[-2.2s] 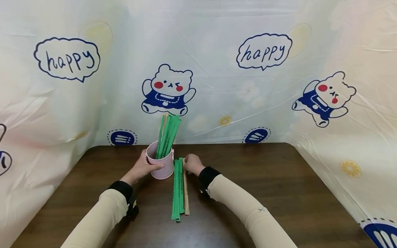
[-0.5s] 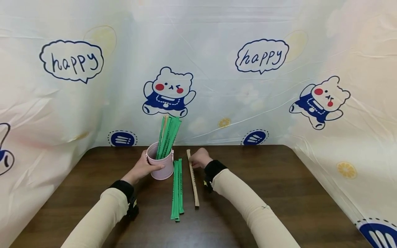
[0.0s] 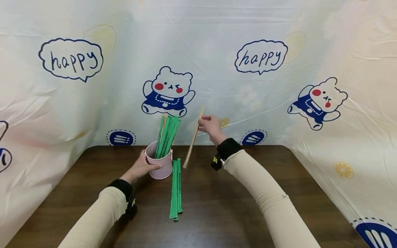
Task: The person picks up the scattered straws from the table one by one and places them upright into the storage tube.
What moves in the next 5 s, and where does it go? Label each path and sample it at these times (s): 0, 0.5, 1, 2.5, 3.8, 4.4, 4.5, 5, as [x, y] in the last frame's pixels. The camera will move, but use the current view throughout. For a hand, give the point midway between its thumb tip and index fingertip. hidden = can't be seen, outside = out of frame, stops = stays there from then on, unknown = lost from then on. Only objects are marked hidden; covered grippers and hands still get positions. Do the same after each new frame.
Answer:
tan paper-wrapped straw: [194, 138] [177, 124] [171, 140] stops
green paper-wrapped straw: [180, 185] [180, 185] [180, 185] [180, 185] [181, 185] [185, 185] [186, 184] [193, 155]
right hand: [194, 119] [179, 107] [168, 130] [179, 155] [177, 168] [175, 168] [176, 168] [187, 135]

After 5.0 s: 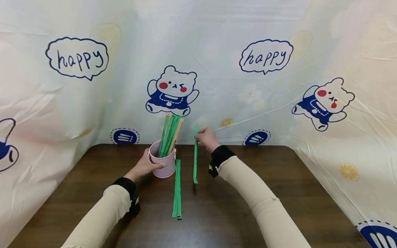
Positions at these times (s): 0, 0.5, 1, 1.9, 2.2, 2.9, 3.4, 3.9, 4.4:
green paper-wrapped straw: [196, 154] [188, 118] [174, 135] [175, 143] stops
right hand: [190, 135] [191, 101] [174, 121] [172, 134] [172, 135] [177, 152] [175, 166] stops

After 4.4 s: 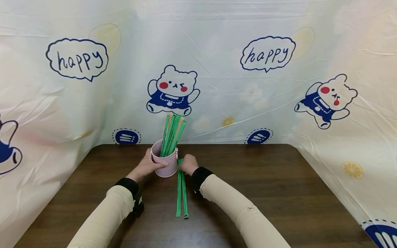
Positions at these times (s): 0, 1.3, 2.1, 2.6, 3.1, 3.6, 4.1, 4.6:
green paper-wrapped straw: [184, 188] [188, 121] [176, 139] stops
green paper-wrapped straw: [179, 188] [179, 188] [179, 188] [179, 188] [179, 188] [179, 188] [184, 186] [193, 180]
right hand: [177, 167] [193, 104] [176, 128] [176, 130] [177, 159] [176, 169] [175, 169] [182, 161]

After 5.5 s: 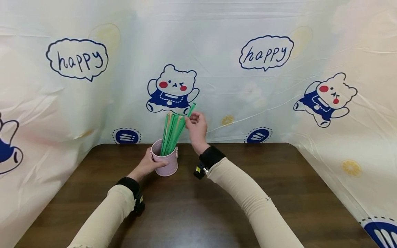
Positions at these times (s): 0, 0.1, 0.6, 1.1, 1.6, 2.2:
green paper-wrapped straw: [181, 129] [178, 132] [174, 139] stops
right hand: [183, 115] [179, 118] [172, 127] [170, 131] [170, 133] [174, 139]

